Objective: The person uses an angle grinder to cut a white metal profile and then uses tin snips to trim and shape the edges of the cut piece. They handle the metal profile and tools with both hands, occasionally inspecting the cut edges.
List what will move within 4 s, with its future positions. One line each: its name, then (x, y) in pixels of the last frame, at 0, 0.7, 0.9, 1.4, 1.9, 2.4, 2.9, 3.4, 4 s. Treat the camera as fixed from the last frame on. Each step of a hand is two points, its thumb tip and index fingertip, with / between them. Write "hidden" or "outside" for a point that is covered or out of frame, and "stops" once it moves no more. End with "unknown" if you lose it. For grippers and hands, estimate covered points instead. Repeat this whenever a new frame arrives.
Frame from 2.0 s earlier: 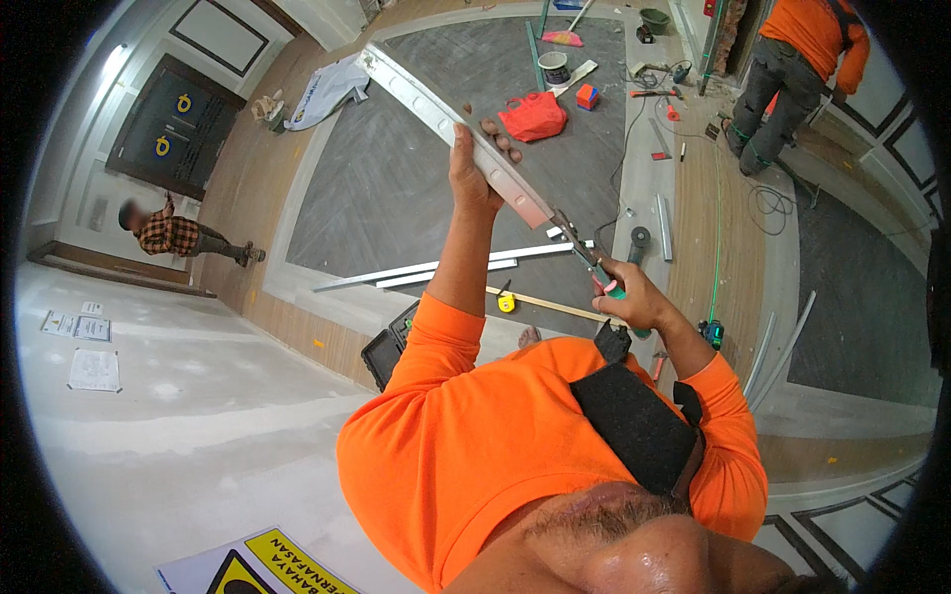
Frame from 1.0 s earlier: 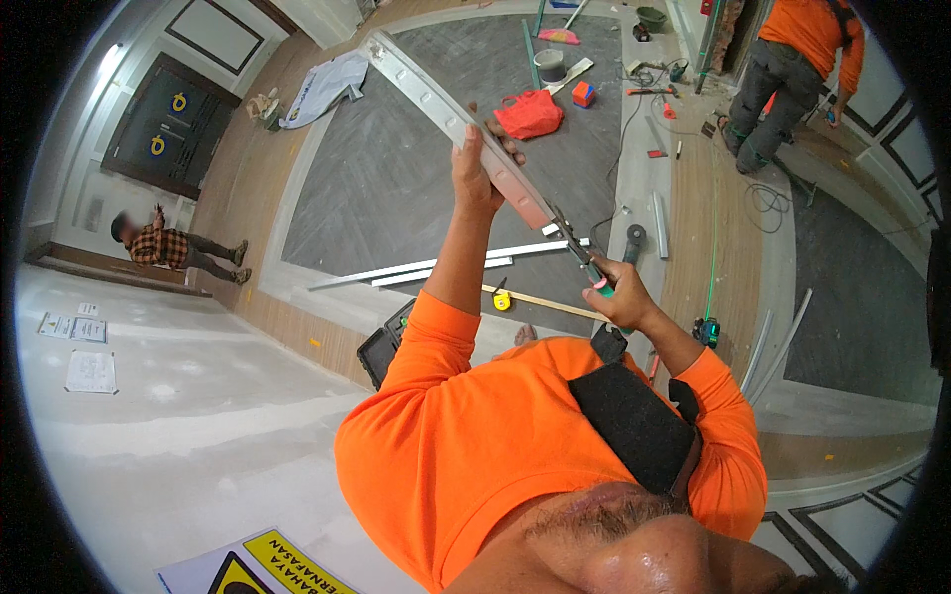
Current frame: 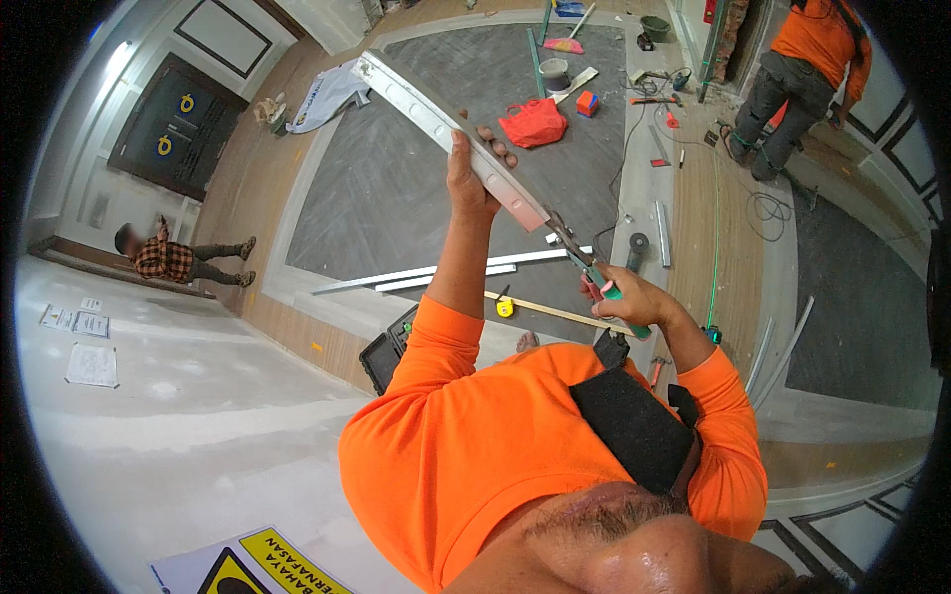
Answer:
short silver metal profile: (453, 137) (459, 142) (459, 145) (463, 150) (464, 150) (466, 151) (458, 147) (470, 145) (475, 143)
left hand: (451, 134)/(463, 113) (461, 140)/(470, 121) (460, 143)/(471, 123) (469, 147)/(474, 128) (469, 151)/(475, 131) (472, 148)/(474, 134) (462, 125)/(466, 135) (458, 127)/(482, 138) (464, 127)/(484, 135)
right hand: (599, 314)/(587, 287) (599, 308)/(588, 269) (596, 308)/(590, 283) (594, 309)/(587, 285) (592, 308)/(580, 270) (596, 298)/(593, 249) (605, 311)/(599, 260) (608, 313)/(594, 258) (600, 308)/(590, 262)

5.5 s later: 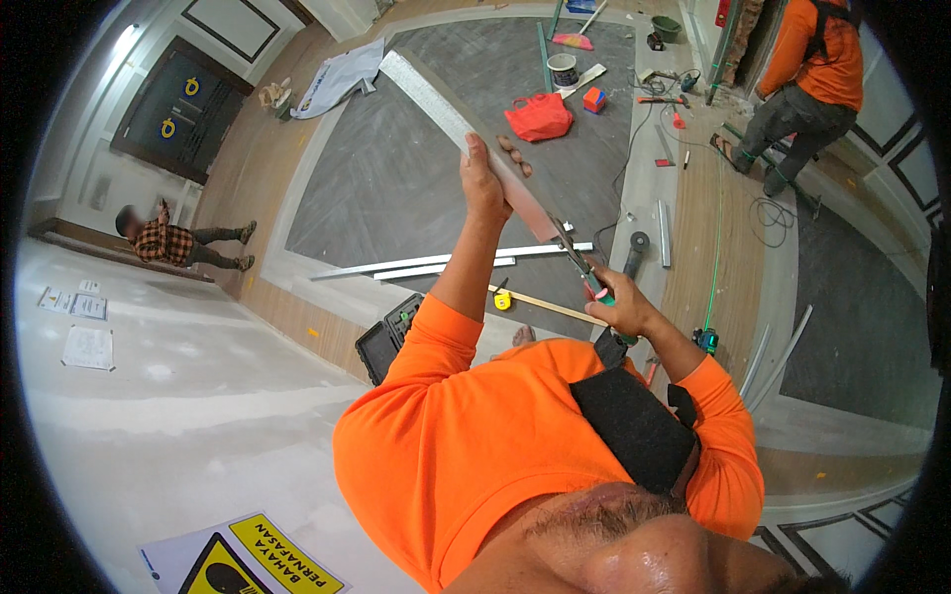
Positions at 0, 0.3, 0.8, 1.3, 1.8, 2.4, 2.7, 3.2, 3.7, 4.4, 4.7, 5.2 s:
short silver metal profile: (471, 141) (471, 141) (470, 150) (456, 147) (462, 144) (464, 146) (467, 148) (466, 149) (451, 147) (521, 297) (502, 346) (516, 341)
green and red handled tin snips: (585, 272) (586, 274) (587, 274) (598, 278) (596, 277) (592, 276) (592, 277) (587, 280) (589, 291) (592, 358) hidden hidden
left hand: (466, 136)/(489, 137) (466, 135)/(491, 135) (467, 132)/(471, 136) (431, 141)/(459, 116) (438, 139)/(467, 111) (443, 142)/(469, 113) (449, 145)/(474, 118) (449, 145)/(474, 116) (455, 147)/(462, 128) (502, 323)/(506, 296) (495, 367)/(514, 355) (512, 357)/(526, 345)
right hand: (592, 310)/(582, 257) (590, 306)/(582, 257) (595, 300)/(597, 246) (606, 317)/(593, 260) (602, 311)/(589, 255) (600, 310)/(587, 262) (597, 310)/(581, 258) (590, 311)/(577, 262) (590, 326)/(583, 277) (595, 384)/(615, 368) (586, 373)/(612, 363) (589, 380)/(617, 370)

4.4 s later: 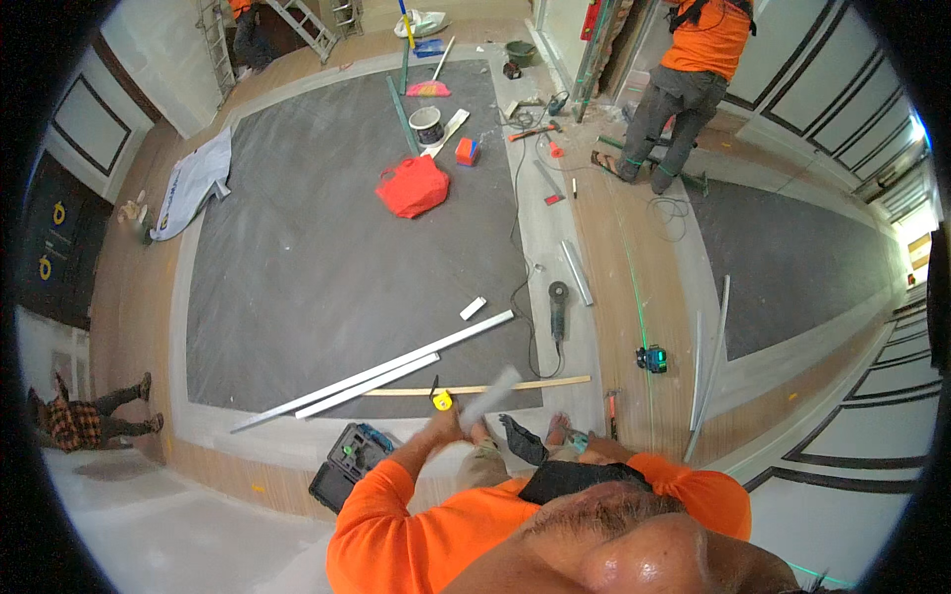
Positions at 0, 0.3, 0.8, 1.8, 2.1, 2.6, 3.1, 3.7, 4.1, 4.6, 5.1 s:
short silver metal profile: (478, 407) (482, 461) (492, 451) (507, 344) (521, 303) (556, 300) (552, 296) (595, 308) (596, 326) (590, 335) (587, 333)
green and red handled tin snips: (578, 440) hidden hidden (576, 382) (579, 361) (566, 364) stops
left hand: (473, 441)/(461, 409) (488, 487)/(495, 463) (498, 470)/(501, 448) (508, 356)/(499, 341) (528, 312)/(518, 306) (557, 303)/(554, 296) (557, 300)/(547, 288) (563, 299)/(549, 277) (492, 273)/(491, 259) (480, 294)/(482, 278) (472, 295)/(475, 280)
right hand: (585, 456)/(594, 431) (578, 454)/(593, 431) (583, 459)/(600, 435) (582, 398)/(583, 375) (573, 376)/(591, 355) (573, 357)/(580, 347) (551, 325)/(566, 308) (594, 329)/(603, 322) (597, 339)/(603, 336) (595, 348)/(600, 344) (592, 349)/(596, 343)

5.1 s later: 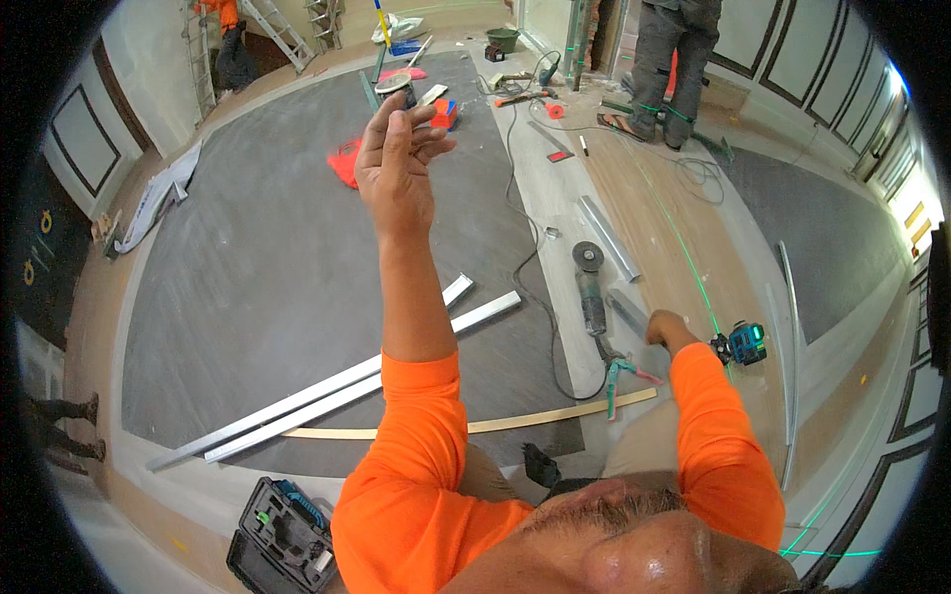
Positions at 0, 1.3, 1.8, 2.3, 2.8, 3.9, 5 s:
short silver metal profile: (640, 321) (637, 310) (637, 307) (637, 302) (638, 306) (647, 306) (621, 277)
left hand: (391, 119)/(402, 96) (378, 122)/(395, 93) (356, 127)/(387, 91) (361, 125)/(377, 95) (345, 132)/(358, 104) (308, 137)/(326, 104) (302, 142)/(320, 111)
right hand: (653, 343)/(655, 334) (654, 333)/(656, 328) (652, 334)/(652, 327) (657, 332)/(657, 326) (655, 331)/(656, 326) (659, 330)/(662, 322) (625, 282)/(625, 291)

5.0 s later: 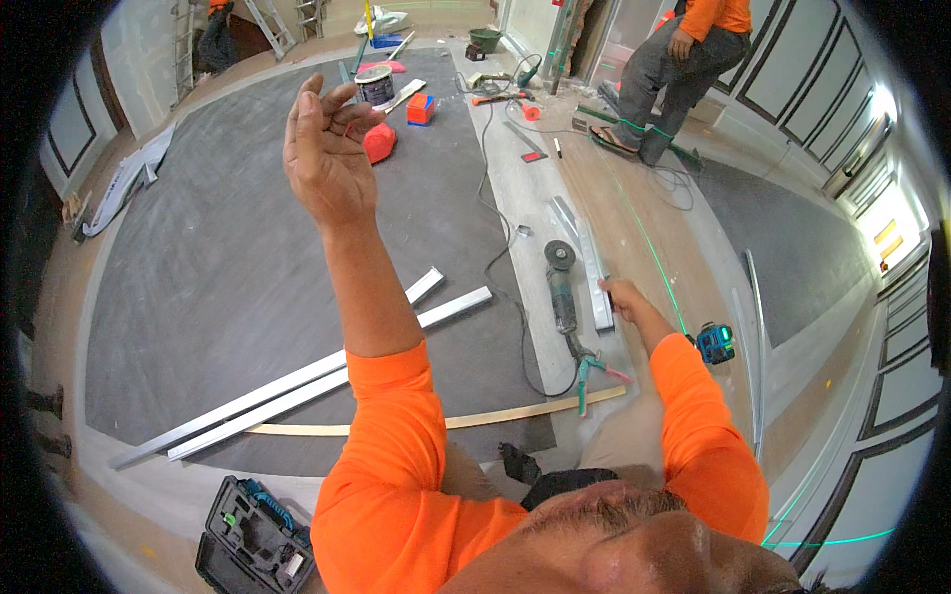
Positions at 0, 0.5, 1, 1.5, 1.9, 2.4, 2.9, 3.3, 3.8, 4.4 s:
short silver metal profile: (596, 276) (568, 254) (584, 266) (609, 268) (619, 268) (624, 271) (631, 267) (619, 267) (613, 262) (594, 267)
left hand: (303, 106)/(324, 77) (271, 116)/(297, 77) (252, 123)/(279, 84) (294, 113)/(328, 74) (339, 108)/(373, 78) (367, 97)/(407, 74) (354, 89)/(382, 61) (354, 99)/(388, 66) (361, 107)/(385, 79) (376, 102)/(387, 76)
right hand: (600, 282)/(599, 291) (577, 267)/(568, 269) (589, 287)/(593, 266) (609, 289)/(615, 276) (620, 289)/(629, 275) (620, 294)/(629, 283) (625, 282)/(626, 273) (614, 291)/(618, 274) (613, 297)/(616, 280) (598, 313)/(605, 305)

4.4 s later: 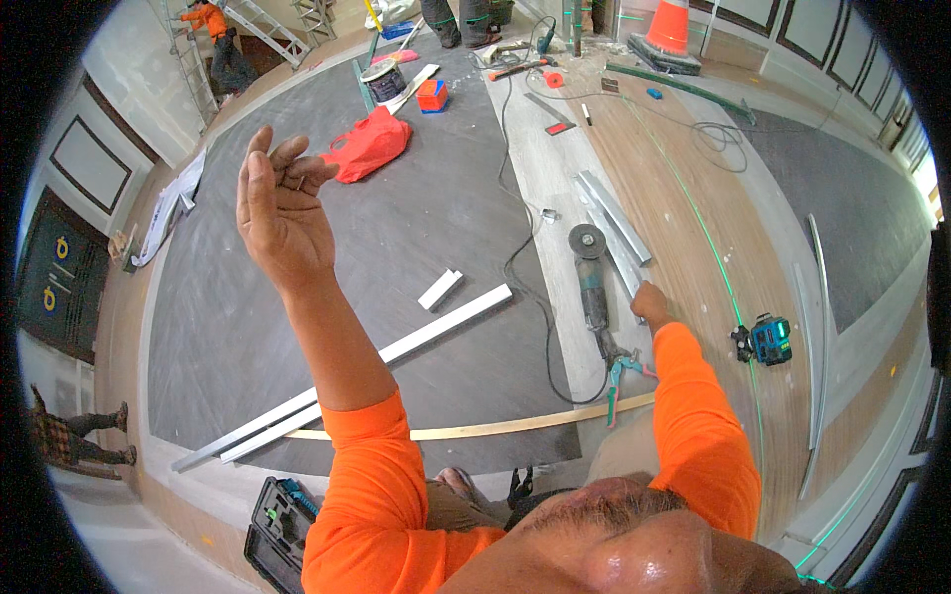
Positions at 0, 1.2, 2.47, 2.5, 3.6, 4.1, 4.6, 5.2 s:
left hand: (247, 174)/(266, 131) (231, 181)/(252, 131) (468, 192)/(465, 178) (470, 191)/(466, 178) (503, 198)/(486, 198) (500, 210)/(493, 210) (523, 211)/(506, 202) (522, 207)/(506, 204)
right hand: (634, 300)/(643, 290) (651, 289)/(659, 283) (482, 179)/(553, 82) (484, 177)/(555, 80) (518, 180)/(560, 77) (515, 189)/(562, 75) (533, 188)/(576, 73) (536, 185)/(571, 74)

